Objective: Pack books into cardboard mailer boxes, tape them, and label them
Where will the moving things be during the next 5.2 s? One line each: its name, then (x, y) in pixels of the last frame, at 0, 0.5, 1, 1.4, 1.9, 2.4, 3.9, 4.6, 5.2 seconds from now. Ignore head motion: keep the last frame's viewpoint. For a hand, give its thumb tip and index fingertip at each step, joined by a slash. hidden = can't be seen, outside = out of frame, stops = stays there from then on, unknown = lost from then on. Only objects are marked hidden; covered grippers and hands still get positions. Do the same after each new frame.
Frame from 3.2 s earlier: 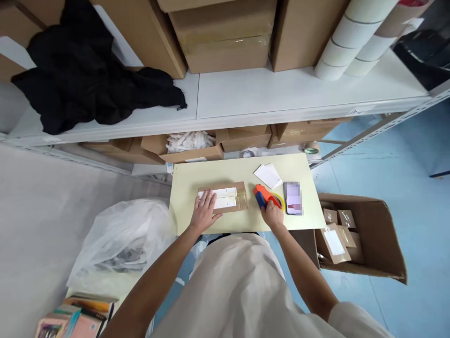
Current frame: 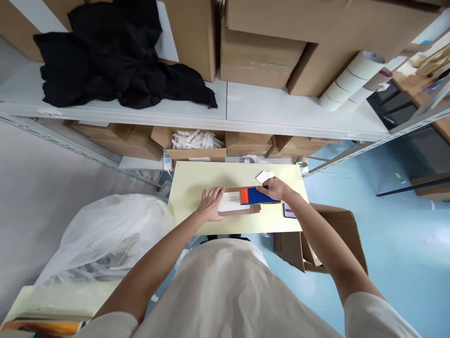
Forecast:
small cardboard mailer box: (234, 202) (232, 199) (233, 200) (232, 200) (234, 200) (230, 199) (220, 196) stops
blue and orange tape dispenser: (258, 195) (271, 198) (282, 199) (276, 200) (275, 207) (272, 204) (269, 205) (275, 197) (273, 208)
left hand: (222, 218)/(225, 188) (232, 214)/(233, 187) (256, 215)/(256, 189) (256, 213)/(256, 203) (261, 208)/(259, 188) (218, 207)/(202, 190) (237, 202)/(234, 183) (269, 180)/(263, 180) (259, 192)/(253, 191)
right hand: (257, 187)/(266, 194) (270, 191)/(273, 200) (279, 194)/(282, 201) (265, 194)/(266, 195) (274, 211)/(275, 209) (265, 215)/(267, 204) (262, 212)/(267, 208) (279, 203)/(277, 206) (275, 203)/(268, 209)

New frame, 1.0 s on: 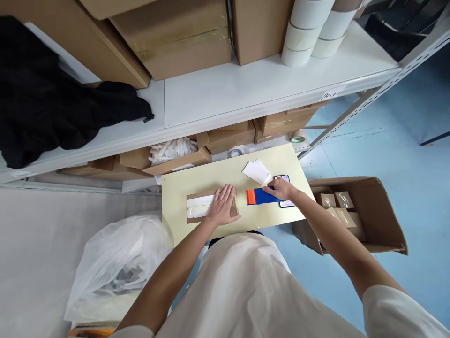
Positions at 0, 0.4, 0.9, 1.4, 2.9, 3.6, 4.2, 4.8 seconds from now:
small cardboard mailer box: (211, 207) (212, 206) (211, 207) (213, 204) (202, 203) stops
blue and orange tape dispenser: (263, 195) (253, 198) (260, 203) (258, 199) (257, 201) (256, 196) (255, 208) (237, 233)
left hand: (240, 217)/(235, 189) (240, 215)/(240, 202) (243, 209)/(236, 188) (198, 217)/(180, 202) (217, 207)/(212, 188) (243, 177)/(242, 176) (243, 189)/(237, 190) (222, 194)/(219, 190)
right hand: (260, 189)/(269, 195) (243, 193)/(247, 193) (261, 208)/(264, 204) (255, 212)/(255, 200) (250, 209)/(256, 204) (262, 199)/(262, 202) (262, 198)/(255, 206) (244, 222)/(237, 223)

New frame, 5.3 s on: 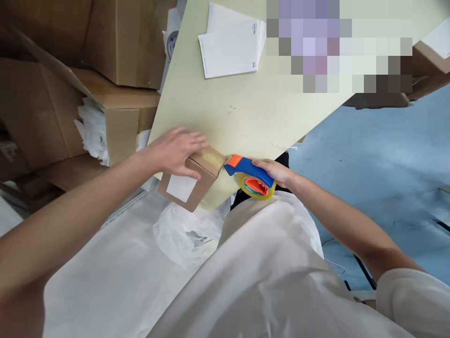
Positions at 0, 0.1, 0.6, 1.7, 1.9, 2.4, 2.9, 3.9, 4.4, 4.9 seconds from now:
small cardboard mailer box: (190, 178) (190, 178) (186, 165) (179, 169) (182, 172) (165, 174) (165, 173) (172, 177) (175, 178) (164, 185)
blue and orange tape dispenser: (251, 177) (252, 176) (222, 142) (243, 139) (268, 170) (217, 126) (242, 145) (209, 132) (254, 175) (233, 159)
left hand: (200, 169)/(205, 143) (198, 176)/(205, 153) (177, 147)/(169, 127) (185, 146)/(153, 123) (180, 145)/(142, 129) (195, 164)/(161, 138) (195, 161)/(160, 133) unknown
right hand: (252, 160)/(246, 166) (253, 160)/(246, 164) (223, 120)/(217, 133) (256, 146)/(237, 123) (278, 175)/(262, 148) (228, 133)/(213, 109) (255, 155)/(239, 129) (219, 136)/(202, 116) (265, 183)/(259, 158) unknown

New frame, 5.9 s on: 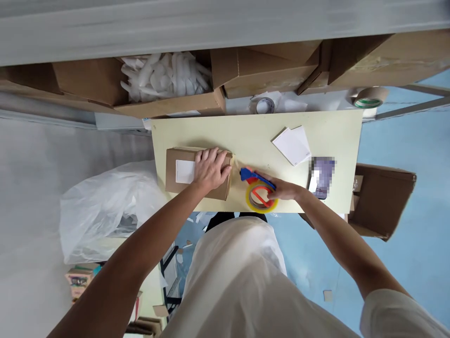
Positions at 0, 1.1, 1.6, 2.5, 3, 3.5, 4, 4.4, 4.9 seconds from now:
small cardboard mailer box: (198, 173) (200, 172) (216, 174) (225, 176) (226, 176) (224, 175) (225, 173) (223, 178) (219, 177)
left hand: (230, 167)/(227, 153) (210, 170)/(205, 150) (211, 189)/(203, 168) (209, 201)/(192, 181) (203, 201)/(200, 191) (191, 188)/(195, 191) (193, 187)/(192, 175) (202, 201)/(206, 190) (213, 186)/(212, 183)

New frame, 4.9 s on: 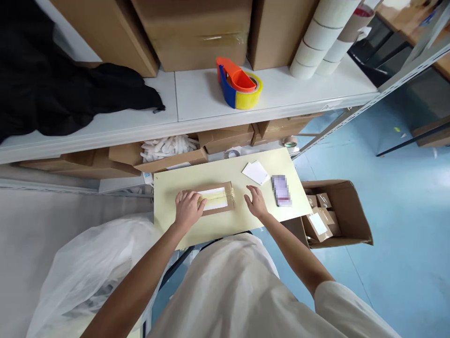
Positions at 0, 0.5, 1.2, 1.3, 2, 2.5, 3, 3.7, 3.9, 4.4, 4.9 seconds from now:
white adhesive label: (254, 174) (252, 172) (253, 177) (253, 174) (240, 168) (237, 172) (237, 168) (241, 181) (235, 191) (194, 238) (182, 249)
left hand: (206, 200)/(204, 200) (244, 179)/(242, 177) (245, 176)/(241, 174) (245, 172)/(240, 170) (238, 161)/(239, 156) (249, 169)/(248, 175) (246, 161)/(244, 164) (235, 177)/(233, 175) (220, 200)/(218, 198) (194, 250)/(196, 239) (186, 270)/(191, 261)
right hand: (246, 196)/(246, 186) (254, 183)/(252, 175) (259, 181)/(255, 183) (258, 179)/(253, 181) (251, 171)/(250, 173) (252, 174)/(251, 177) (256, 180)/(254, 180) (252, 174)/(251, 170) (244, 190)/(247, 177) (200, 248)/(193, 245) (192, 269)/(184, 267)

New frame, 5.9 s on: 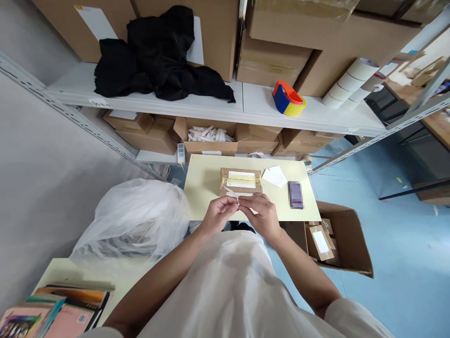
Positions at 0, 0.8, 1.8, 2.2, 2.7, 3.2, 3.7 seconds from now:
white adhesive label: (236, 195) (236, 197) (236, 197) (244, 181) (275, 165) (257, 165) (248, 178)
white label backing paper: hidden hidden (227, 198) (222, 181) (207, 136) hidden hidden
left hand: (238, 205)/(239, 206) (235, 206)/(236, 210) (221, 202)/(219, 203) (210, 180)/(209, 181) (204, 137)/(205, 139) (239, 162)/(235, 155) (235, 181)/(231, 183)
right hand: (239, 207)/(235, 206) (237, 211)/(233, 209) (244, 195)/(245, 199) (258, 180)/(260, 184) (278, 171)/(277, 176) (265, 167)/(264, 172) (265, 182)/(269, 176)

